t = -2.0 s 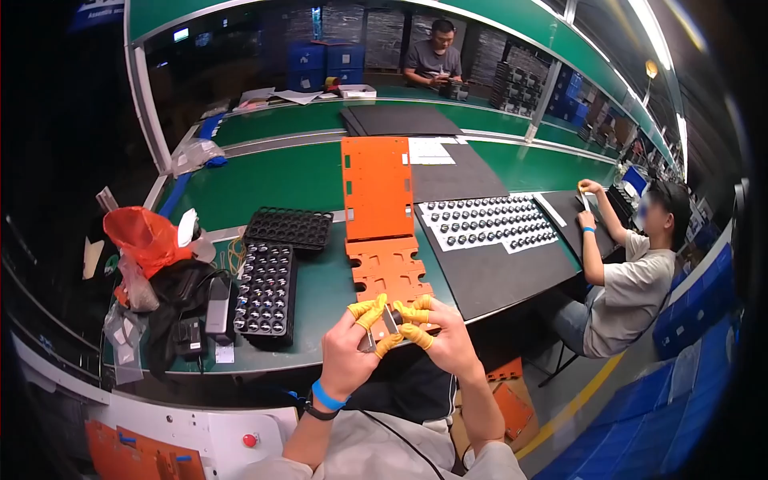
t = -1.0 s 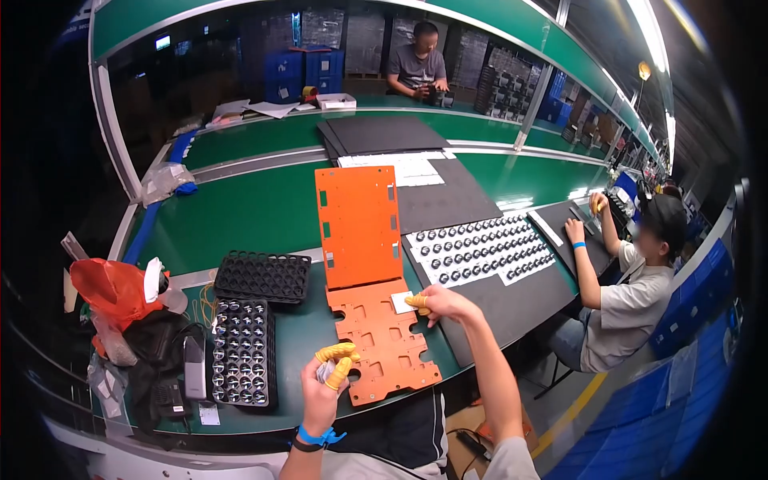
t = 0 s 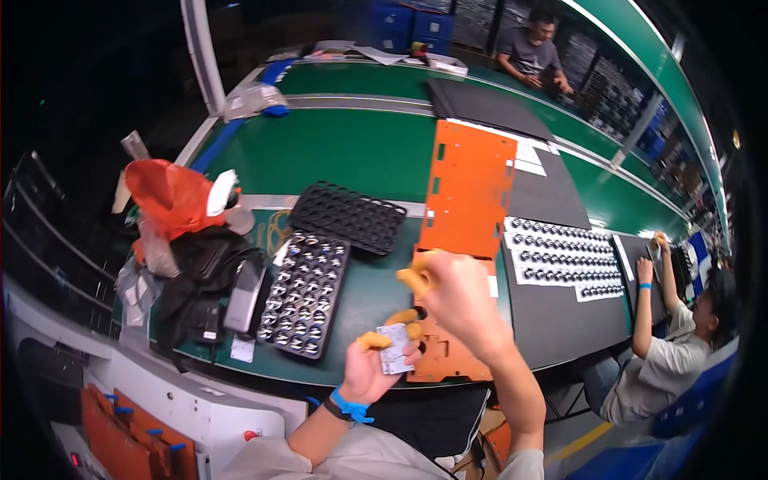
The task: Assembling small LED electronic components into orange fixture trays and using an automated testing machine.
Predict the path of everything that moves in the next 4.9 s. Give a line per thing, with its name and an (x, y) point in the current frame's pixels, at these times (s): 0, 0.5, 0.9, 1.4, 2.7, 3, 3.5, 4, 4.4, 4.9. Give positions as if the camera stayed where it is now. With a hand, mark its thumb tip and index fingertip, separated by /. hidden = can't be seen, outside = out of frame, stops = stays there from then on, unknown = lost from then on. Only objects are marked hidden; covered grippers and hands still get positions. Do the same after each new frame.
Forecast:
white square LED board: hidden hidden hidden (435, 336) (450, 343) (462, 331) (477, 316) (487, 316) stops
white square LED board stack: (395, 348) (383, 356) (388, 355) (424, 363) (428, 358) (423, 351) (415, 340) stops
small black round lens: hidden hidden (377, 271) (463, 331) (463, 341) hidden hidden hidden hidden hidden
left hand: (382, 337)/(408, 318) (379, 330)/(403, 328) (379, 322)/(409, 325) (426, 328)/(449, 331) (461, 360)/(452, 322) (466, 358)/(473, 327) (440, 333)/(438, 301) (432, 325)/(430, 299) (433, 327)/(434, 300) (439, 328)/(435, 298)
right hand: (406, 274)/(416, 270) (310, 245)/(318, 233) (368, 287)/(368, 255) (466, 340)/(472, 323) (468, 350)/(467, 336) (473, 337)/(480, 331) (485, 314)/(488, 326) (575, 345)/(563, 288) (622, 451)/outside (625, 460)/(608, 473)

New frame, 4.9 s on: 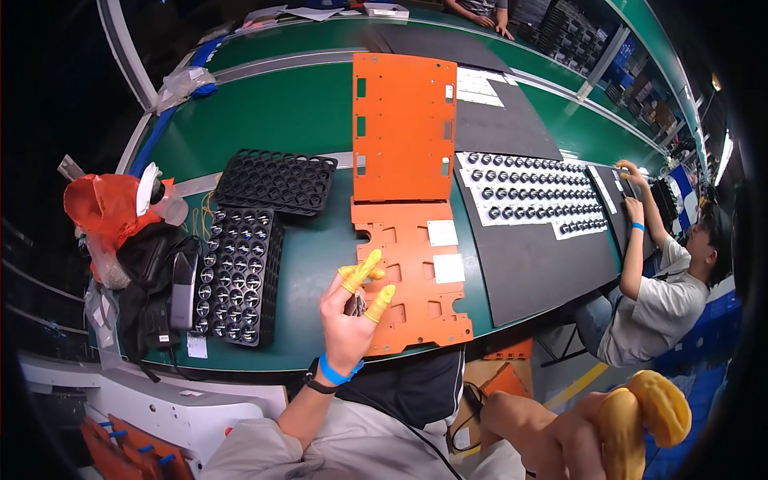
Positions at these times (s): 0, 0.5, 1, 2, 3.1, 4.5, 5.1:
white square LED board: hidden hidden hidden (370, 303) (399, 324) (446, 304) (448, 302)
white square LED board stack: (356, 305) (348, 312) (340, 318) (361, 320) (369, 321) (347, 310) (334, 306)
small black round lens: hidden hidden hidden (388, 303) (412, 321) hidden hidden
left hand: (387, 289)/(376, 255) (334, 305)/(351, 278) (330, 286)/(345, 270) (355, 291)/(378, 267) (396, 334)/(405, 292) (346, 315)/(367, 279) (339, 314)/(350, 288)
right hand: (625, 455)/outside (245, 377)/(247, 355) (211, 333)/(215, 322) (384, 320)/(390, 299) (415, 332)/(424, 301) (456, 303)/(464, 305) (261, 358)/(267, 344)

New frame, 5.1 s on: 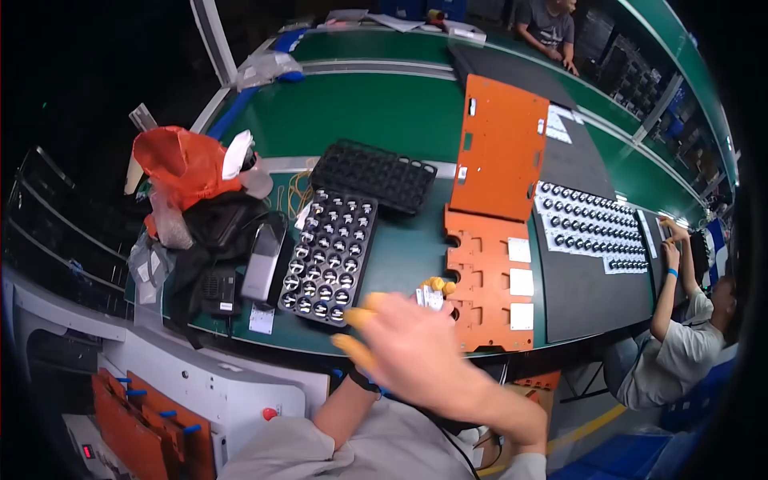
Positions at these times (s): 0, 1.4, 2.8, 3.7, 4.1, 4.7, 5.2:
white square LED board: hidden (471, 295) (501, 330) (511, 324) (485, 302) (494, 298) (462, 250)
white square LED board stack: (430, 299) (453, 321) (480, 344) (490, 337) (470, 320) (444, 306) (434, 260)
small black round lens: hidden (516, 297) (504, 329) (513, 319) (487, 295) hidden hidden
left hand: (433, 307)/(446, 286) (459, 299)/(463, 273) (503, 356)/(509, 293) (519, 352)/(512, 287) (496, 323)/(481, 266) (476, 309)/(480, 281) (444, 252)/(440, 244)
right hand: (364, 332)/(376, 319) (506, 313)/(526, 285) (507, 340)/(516, 320) (518, 326)/(524, 310) (490, 321)/(501, 293) (493, 309)/(492, 292) (511, 283)/(511, 267)

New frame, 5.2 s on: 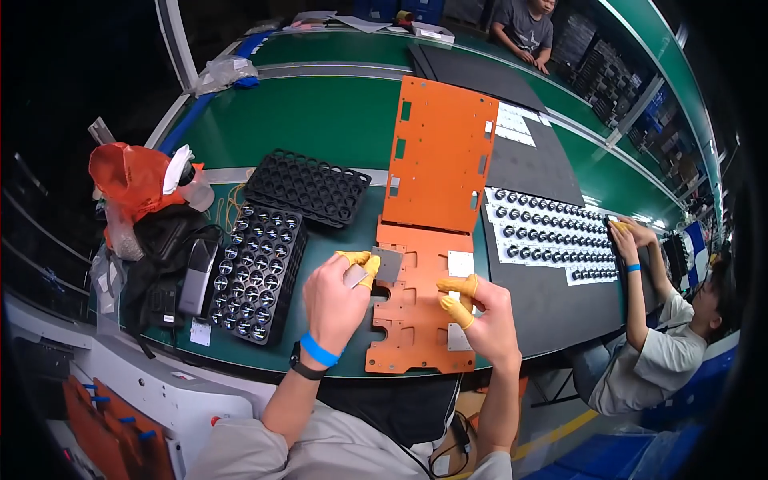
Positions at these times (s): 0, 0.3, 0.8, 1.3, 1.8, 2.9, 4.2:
white square LED board: hidden hidden hidden hidden hidden (382, 311) (399, 318)
white square LED board stack: (355, 276) (362, 268) (372, 257) (358, 270) (344, 284) (357, 290) (371, 299)
left hand: (366, 268)/(363, 258) (363, 257)/(356, 249) (378, 257)/(369, 254) (376, 303)/(363, 287) (350, 290)/(346, 269) (389, 332)/(379, 277) (407, 334)/(389, 286)
right hand: (442, 301)/(442, 283) (459, 296)/(460, 279) (451, 296)/(453, 280) (310, 322)/(310, 299) (229, 285)/(237, 277) (400, 323)/(402, 296) (406, 347)/(412, 303)

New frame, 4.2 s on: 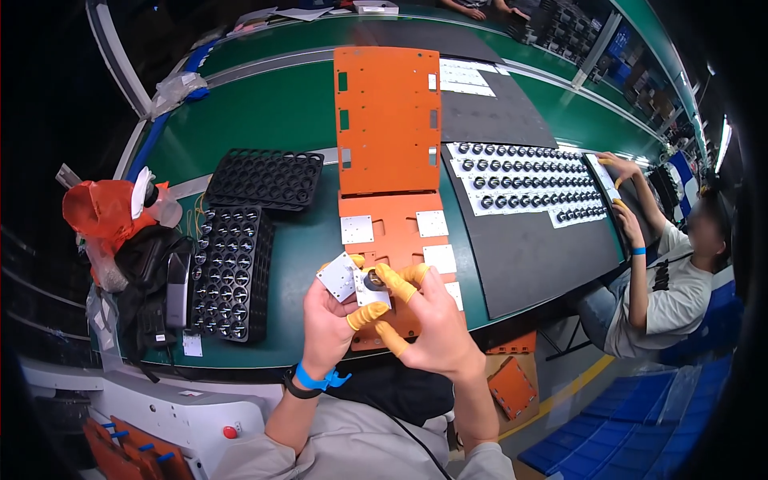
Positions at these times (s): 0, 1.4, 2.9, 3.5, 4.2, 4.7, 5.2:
white square LED board: (371, 289) (386, 290) (367, 267) (360, 267) stops
white square LED board stack: (340, 276) (339, 299) hidden hidden (392, 311) (412, 318) (408, 316)
small black round lens: hidden hidden hidden hidden (422, 332) (420, 322) (419, 314)
left hand: (382, 305)/(357, 259) (372, 291)/(361, 287) (361, 264)/(337, 261) (358, 267)/(331, 263) (373, 296)/(412, 275) (403, 341)/(419, 289) (416, 339)/(408, 288)
right hand: (386, 319)/(381, 271) (387, 300)/(391, 272) (218, 298)/(226, 279) (214, 304)/(218, 287) (422, 345)/(432, 317) (423, 334)/(432, 308) (414, 339)/(428, 306)

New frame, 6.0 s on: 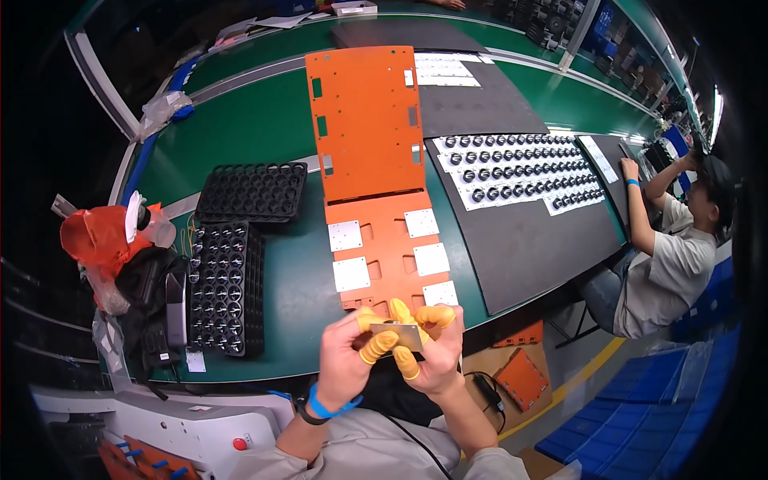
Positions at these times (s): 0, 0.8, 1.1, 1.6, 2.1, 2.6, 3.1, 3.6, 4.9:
orange hinged fixture tray: (376, 196) (376, 196) (376, 196) (384, 209) (381, 266) (393, 259) (381, 287) outside hidden
white square LED board stack: (396, 336) (362, 317) (363, 316) (358, 313) hidden hidden hidden hidden hidden
left hand: (392, 331)/(388, 325) (355, 314)/(337, 328) (354, 313)/(336, 327) (348, 315)/(335, 322) (330, 314)/(324, 330) (373, 322)/(356, 331) (364, 394)/(334, 369) outside unknown
right hand: (384, 342)/(396, 305) (419, 308)/(428, 278) (410, 185)/(434, 144) (411, 168)/(424, 135) (434, 320)/(426, 292) (437, 309)/(444, 252) (434, 288)/(417, 272) outside outside

